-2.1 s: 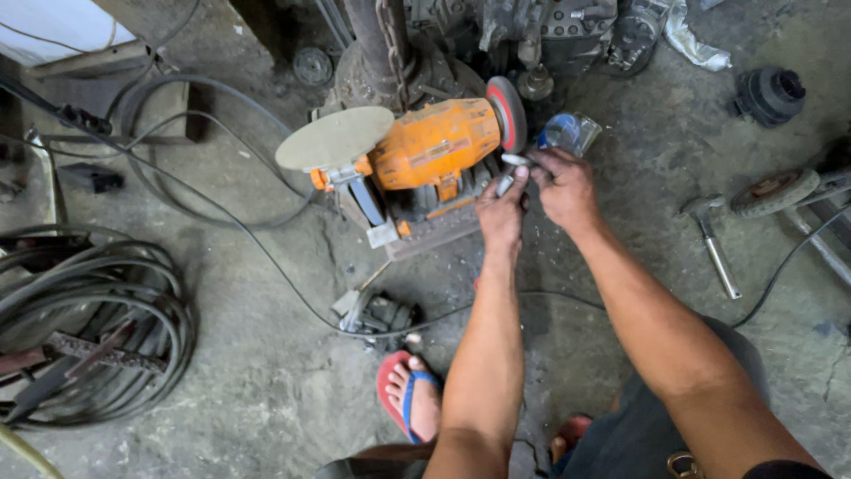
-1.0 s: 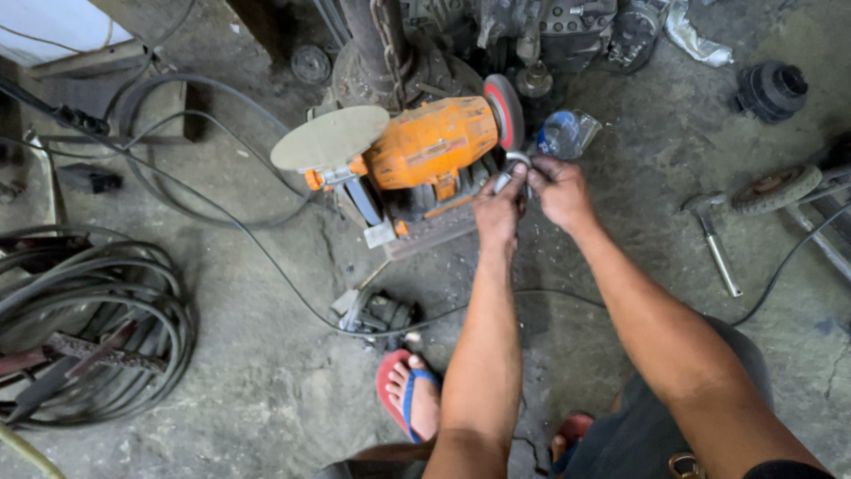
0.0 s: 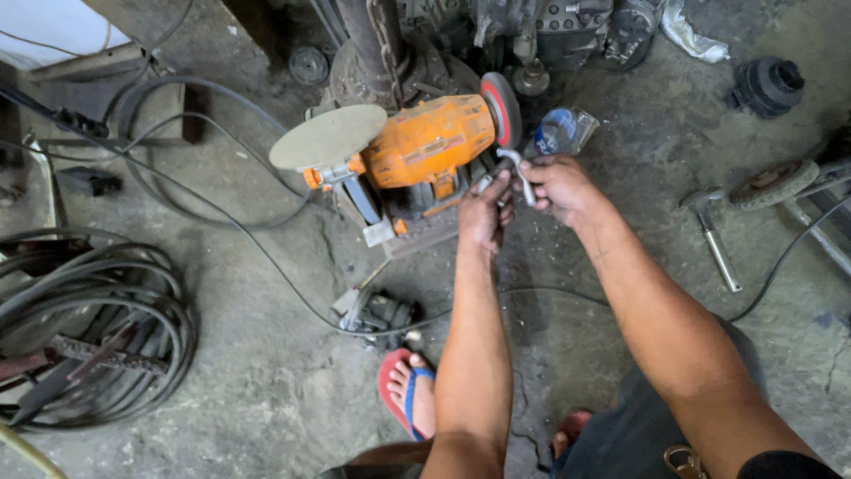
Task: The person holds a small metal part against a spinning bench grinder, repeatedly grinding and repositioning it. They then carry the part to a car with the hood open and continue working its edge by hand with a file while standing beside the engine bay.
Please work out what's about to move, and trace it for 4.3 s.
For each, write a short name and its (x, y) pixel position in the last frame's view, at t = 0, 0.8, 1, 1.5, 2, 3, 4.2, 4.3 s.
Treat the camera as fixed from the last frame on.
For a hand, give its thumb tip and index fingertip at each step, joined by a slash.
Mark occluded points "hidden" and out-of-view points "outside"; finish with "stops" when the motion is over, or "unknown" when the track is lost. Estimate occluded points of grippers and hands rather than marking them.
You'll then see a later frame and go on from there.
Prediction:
bent silver metal tube: (520, 169) (519, 167) (519, 168) (516, 172) (549, 175) (534, 169) (482, 189) (482, 189)
bent metal tube with flange fitting: (485, 184) (486, 183) (486, 184) (476, 190) (497, 167) (544, 205) (506, 179) (506, 177)
left hand: (505, 173)/(507, 183) (505, 173)/(510, 172) (505, 173)/(510, 170) (497, 176)/(497, 178) (513, 180)/(508, 170) (537, 181)/(542, 182) (522, 189)/(504, 177) (520, 189)/(503, 176)
right hand: (522, 164)/(516, 172) (524, 160)/(516, 168) (523, 159)/(514, 167) (520, 161)/(513, 176) (552, 151)/(541, 162) (551, 199)/(537, 195) (513, 160)/(505, 158) (511, 159)/(502, 159)

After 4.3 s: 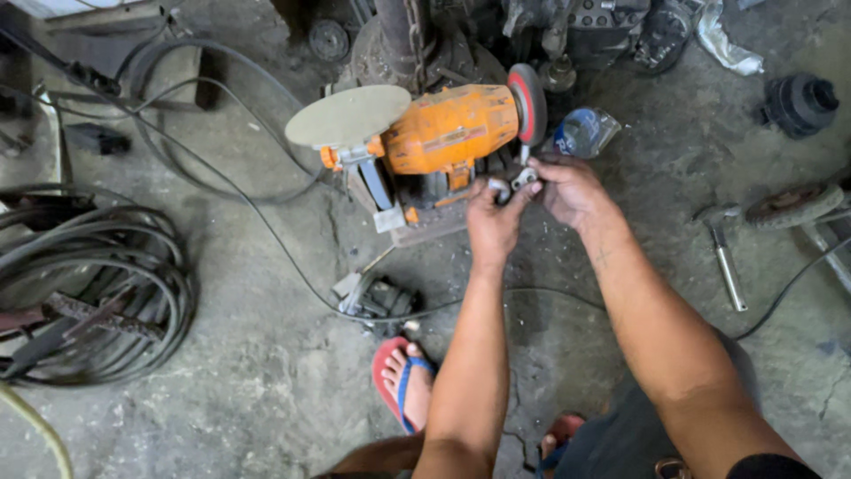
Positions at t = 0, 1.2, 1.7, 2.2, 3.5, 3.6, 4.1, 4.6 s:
bent silver metal tube: (499, 185) (499, 186) (499, 185) (498, 188) (510, 175) stops
bent metal tube with flange fitting: (524, 176) (527, 171) (527, 169) (527, 171) (550, 169) (546, 169) (548, 160) (549, 155)
left hand: (537, 189)/(522, 174) (535, 183)/(522, 169) (535, 182)/(522, 169) (533, 185)/(520, 186) (541, 166)/(542, 172) stops
right hand: (531, 158)/(521, 157) (534, 155)/(522, 158) (536, 154)/(523, 157) (538, 157)/(529, 157) (548, 185)/(556, 158) (545, 186)/(552, 159) (547, 172)/(556, 149) (549, 163)/(557, 145)

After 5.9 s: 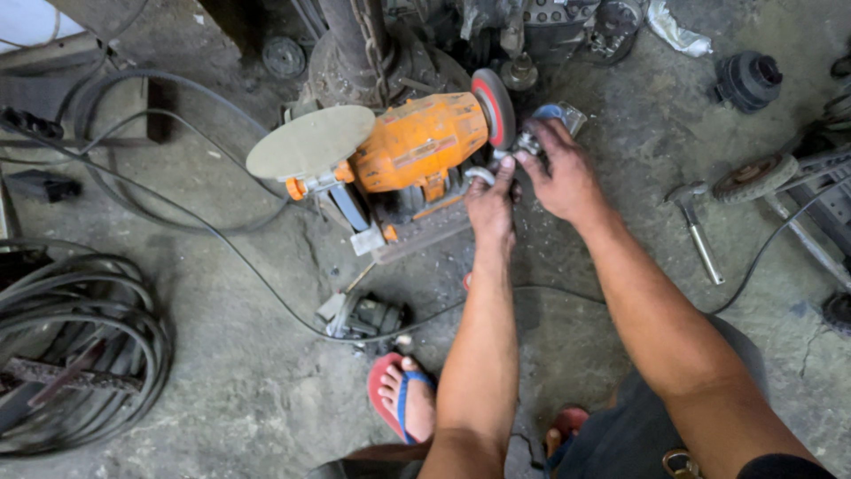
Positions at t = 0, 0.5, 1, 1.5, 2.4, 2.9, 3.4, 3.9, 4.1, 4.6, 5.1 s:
right hand: (521, 154)/(527, 120) (523, 149)/(531, 121) (524, 146)/(528, 126) (523, 144)/(519, 139) (656, 221)/(666, 198) (687, 369)/(705, 379) (628, 195)/(640, 178) (524, 167)/(520, 145) stops

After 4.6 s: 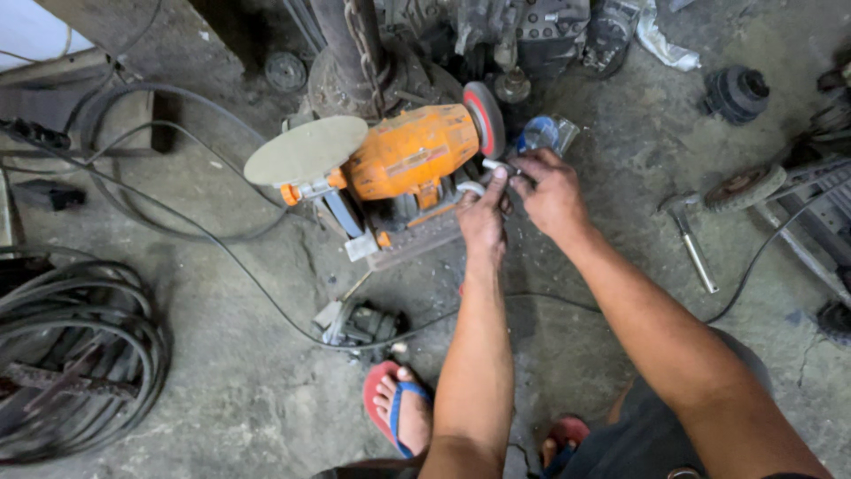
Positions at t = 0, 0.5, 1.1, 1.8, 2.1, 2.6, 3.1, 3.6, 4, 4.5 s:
right hand: (515, 180)/(513, 159) (513, 180)/(512, 161) (500, 180)/(499, 165) (506, 182)/(502, 173) (507, 181)/(501, 175) (514, 174)/(506, 177) (515, 172)/(505, 177) (503, 177)/(499, 187) (514, 167)/(507, 189) (518, 162)/(512, 187)

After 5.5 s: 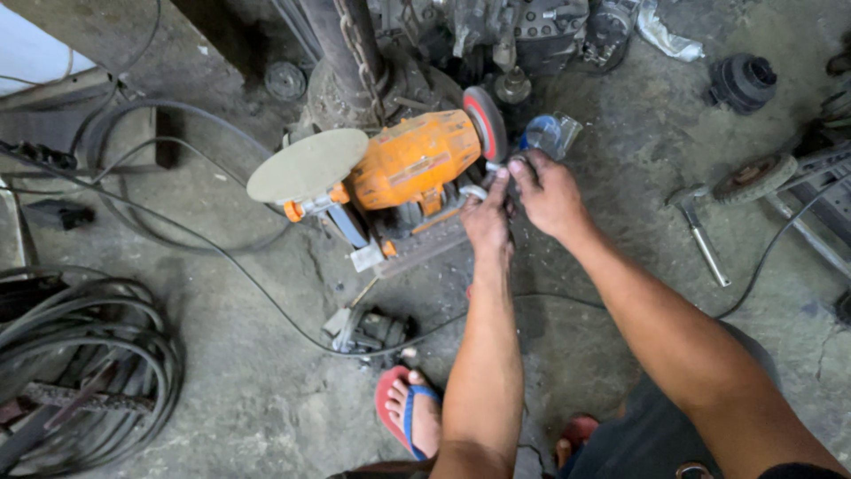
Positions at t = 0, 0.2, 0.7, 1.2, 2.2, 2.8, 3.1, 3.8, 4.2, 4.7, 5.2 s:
right hand: (515, 163)/(517, 164) (513, 159)/(514, 164) (513, 154)/(517, 174) (519, 146)/(515, 169) (520, 142)/(519, 168) (520, 141)/(515, 171) (521, 142)/(515, 175) (516, 147)/(520, 159) (510, 146)/(513, 164) (512, 157)/(509, 179) (514, 166)/(512, 192)

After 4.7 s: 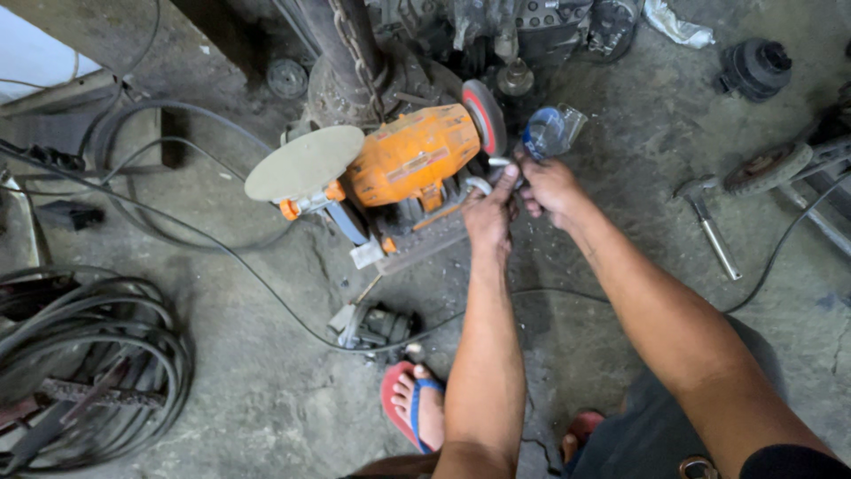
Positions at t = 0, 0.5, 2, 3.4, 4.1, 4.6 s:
right hand: (517, 149)/(514, 171) (519, 158)/(518, 184) (532, 148)/(513, 169) (533, 155)/(523, 173) (530, 148)/(517, 168) (533, 144)/(519, 165)

